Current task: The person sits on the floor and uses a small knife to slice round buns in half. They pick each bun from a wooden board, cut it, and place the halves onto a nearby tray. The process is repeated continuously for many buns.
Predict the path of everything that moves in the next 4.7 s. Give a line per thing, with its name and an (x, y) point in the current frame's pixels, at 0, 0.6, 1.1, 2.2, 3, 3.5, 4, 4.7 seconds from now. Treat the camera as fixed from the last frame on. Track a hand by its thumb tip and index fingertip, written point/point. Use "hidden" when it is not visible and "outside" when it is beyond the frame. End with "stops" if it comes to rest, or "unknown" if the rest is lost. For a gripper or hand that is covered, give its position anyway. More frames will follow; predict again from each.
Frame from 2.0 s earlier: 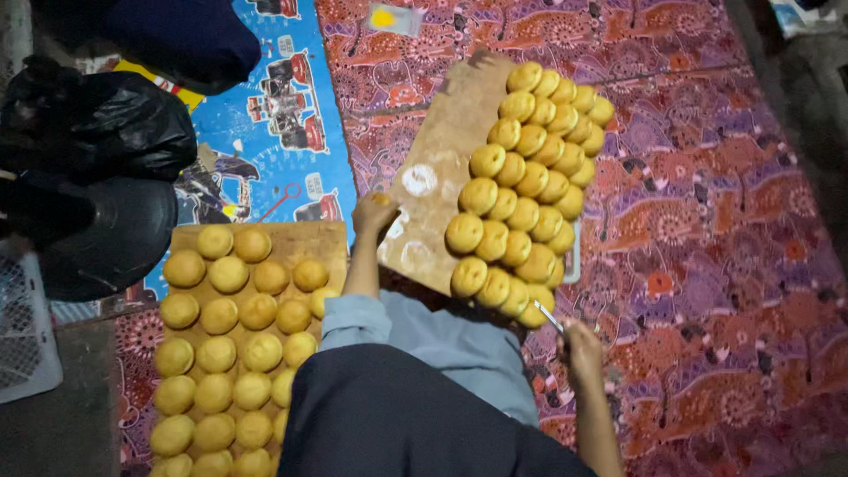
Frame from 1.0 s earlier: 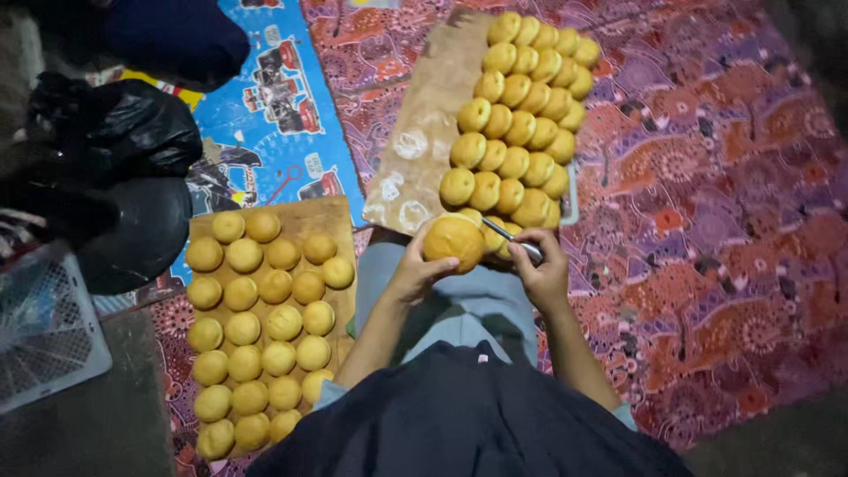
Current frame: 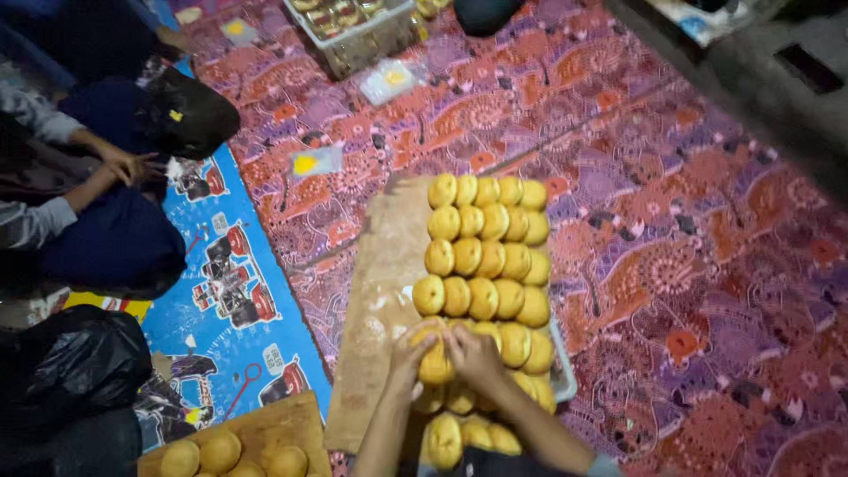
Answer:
round golden bun: (433, 352) outside outside (481, 443) (436, 452) (424, 462) (429, 462) outside
left hand: (436, 339)/(437, 326) (418, 431)/(420, 415) (446, 435)/(455, 420) (458, 404)/(468, 395) (418, 414)/(425, 404) (393, 425)/(413, 404) (398, 423)/(418, 407) (416, 451)/(429, 434)
right hand: (449, 339)/(455, 344) (448, 428)/(453, 429) (467, 434)/(466, 438) (494, 409)/(493, 415) (442, 409)/(447, 410) (570, 432)/(561, 408) (583, 454)/(560, 423) outside

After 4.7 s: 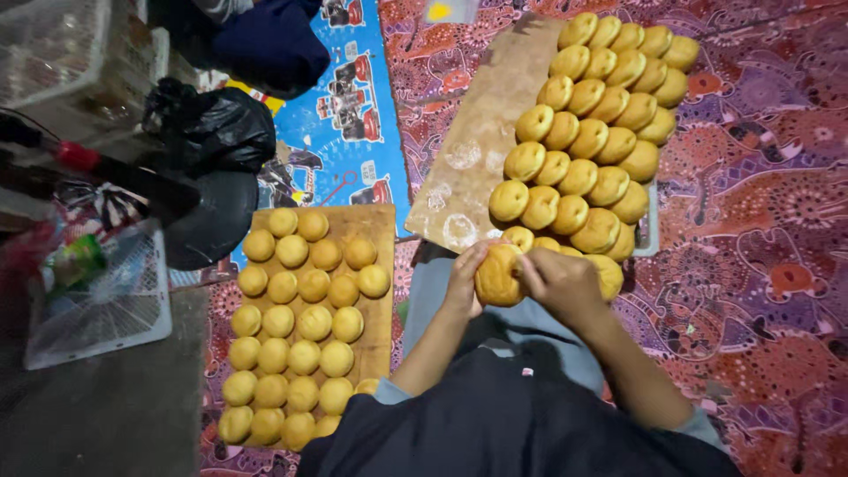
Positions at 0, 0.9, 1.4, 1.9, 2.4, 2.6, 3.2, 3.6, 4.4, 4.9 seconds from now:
small knife: hidden (695, 307) hidden hidden hidden (473, 283) hidden hidden hidden hidden
round golden bun: (500, 274) (488, 240) (494, 239) stops
round golden bun: (359, 252) (359, 252) (359, 252) (358, 244) (389, 244) (426, 266) (485, 306) (504, 295) (522, 283) (500, 292)
left hand: (483, 251)/(498, 245) (496, 258)/(484, 223) (469, 254)/(448, 225) (362, 249)/(344, 250) (388, 242)/(375, 232) (402, 258)/(411, 246) (483, 289)/(491, 277) (505, 278)/(511, 272) (506, 260)/(517, 258) (507, 296)/(505, 263)
right hand: (522, 262)/(535, 270) (740, 286)/(719, 286) outside (761, 236)/(752, 242) (468, 271)/(474, 276) (475, 280)/(477, 277) (501, 298)/(513, 308) (521, 288)/(529, 295) (531, 266)/(535, 276) (523, 268)/(527, 278)

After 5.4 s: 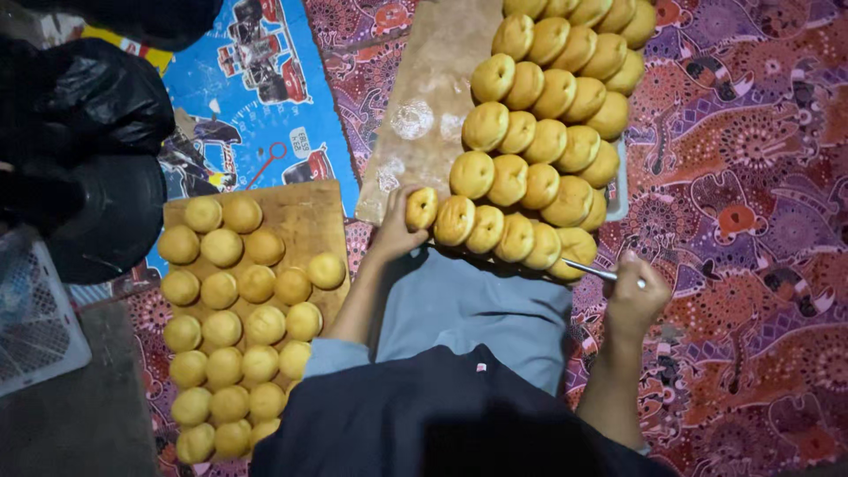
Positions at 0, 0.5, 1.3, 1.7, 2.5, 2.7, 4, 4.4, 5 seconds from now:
small knife: (599, 273) (565, 244) (471, 275) (481, 292) hidden hidden (541, 229) (482, 254) (445, 287)
round golden bun: (326, 270) (316, 269) (422, 272) (448, 290) (460, 289) (458, 281) (391, 193) stops
round golden bun: (293, 285) (293, 285) (293, 285) (293, 285) (293, 285) (293, 285) (293, 285) (294, 286) (384, 266)
left hand: (427, 235)/(421, 190) (324, 265)/(295, 262) (408, 268)/(406, 243) (449, 277)/(452, 255) (458, 264)/(463, 250) (448, 262)/(453, 252) (293, 283)/(260, 294) (316, 278)/(281, 278) (364, 272)/(369, 239)
right hand: (627, 255)/(612, 268) (587, 221)/(580, 245) (482, 275)/(486, 275) (479, 279)/(483, 289) (481, 261)/(485, 270) (474, 257)/(480, 270) (565, 205)/(556, 221) (502, 225)/(504, 243) (457, 291)/(461, 286)

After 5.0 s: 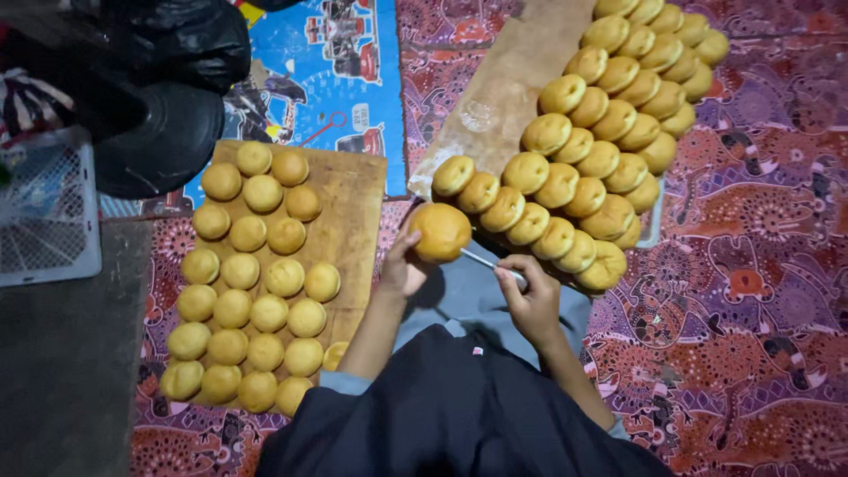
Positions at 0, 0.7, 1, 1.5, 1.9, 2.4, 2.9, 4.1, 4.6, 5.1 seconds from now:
small knife: (490, 265) (525, 264) (536, 275) (505, 288) (532, 268) hidden hidden hidden outside (630, 355)
round golden bun: (439, 232) (474, 255) (470, 260) (482, 275) (501, 265) (521, 252) (546, 273) (549, 267) (549, 248) (512, 154)
left hand: (416, 235)/(424, 209) (472, 255)/(468, 225) (459, 261)/(460, 226) (474, 257)/(485, 245) (499, 241)/(507, 236) (510, 232)/(517, 227) (549, 250)/(557, 249) (543, 249)/(542, 238) (547, 285)/(546, 222) (503, 188)/(515, 136)
right hand: (501, 271)/(505, 267) (538, 264)/(538, 265) (550, 275)/(550, 277) (507, 284)/(516, 292) (539, 255)/(539, 264) (538, 239)/(539, 241) (569, 255)/(568, 264) (569, 244)/(570, 257) (744, 297)/(720, 286) (642, 337)/(635, 343)

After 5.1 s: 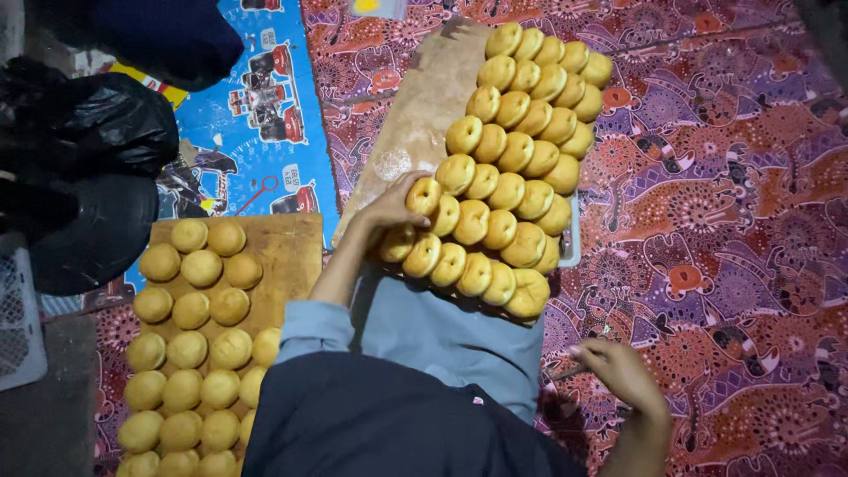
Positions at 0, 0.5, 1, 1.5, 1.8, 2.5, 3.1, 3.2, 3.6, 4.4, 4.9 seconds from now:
small knife: (570, 372) (586, 361) (528, 320) (469, 293) (419, 270) (518, 301) (494, 314) (489, 318) (470, 317) (484, 312) (493, 309)
round golden bun: (227, 237) (227, 237) (227, 237) (287, 194) (365, 249) (435, 292) (427, 303) (425, 303) (424, 301) (460, 316) (468, 302)
left hand: (426, 228)/(430, 176) (406, 221)/(401, 174) (217, 232)/(206, 240) (293, 197)/(277, 186) (342, 231)/(357, 222) (433, 287)/(421, 256) (416, 288)/(427, 261) (412, 285)/(424, 263) (414, 288)/(424, 262) (454, 281)/(465, 276) (451, 270)/(463, 268)
right hand: (577, 353)/(573, 359) (597, 343)/(596, 347) (535, 301)/(536, 302) (443, 279)/(448, 277) (431, 280)/(436, 272) (533, 301)/(535, 308) (516, 313)/(518, 319) (508, 318)/(512, 322) (487, 322)/(493, 325) (487, 301)/(492, 312) (502, 296)/(501, 302)

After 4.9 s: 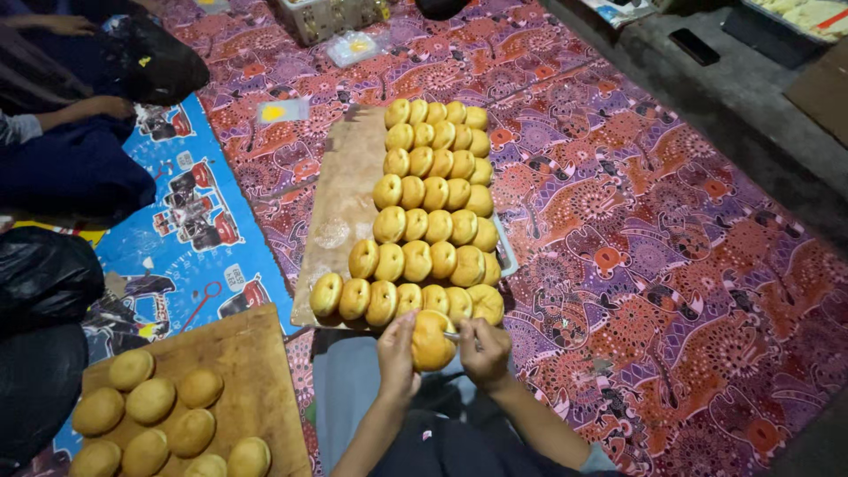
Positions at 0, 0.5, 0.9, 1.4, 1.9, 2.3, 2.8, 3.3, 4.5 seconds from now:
small knife: (456, 337) hidden hidden hidden hidden hidden (407, 273) (524, 294) (365, 314)
round golden bun: (432, 339) (422, 337) (416, 337) (420, 334) (420, 331) (407, 335) (352, 272) (327, 263) (326, 251)
round golden bun: (200, 387) (200, 387) (200, 387) (200, 387) (200, 387) (200, 387) (200, 387) (200, 387) (262, 342)
left hand: (408, 319)/(418, 314) (403, 318)/(415, 311) (402, 309)/(408, 301) (398, 311)/(409, 305) (393, 315)/(405, 306) (381, 324)/(394, 314) (375, 301)/(354, 256) (341, 289)/(322, 249) (259, 338)/(237, 342)
right hand: (460, 322)/(461, 328) (439, 314)/(446, 326) (440, 314)/(440, 324) (435, 306)/(439, 317) (433, 302)/(437, 311) (424, 302)/(426, 314) (425, 255)/(424, 254) (540, 277)/(535, 290) (370, 284)/(380, 297)

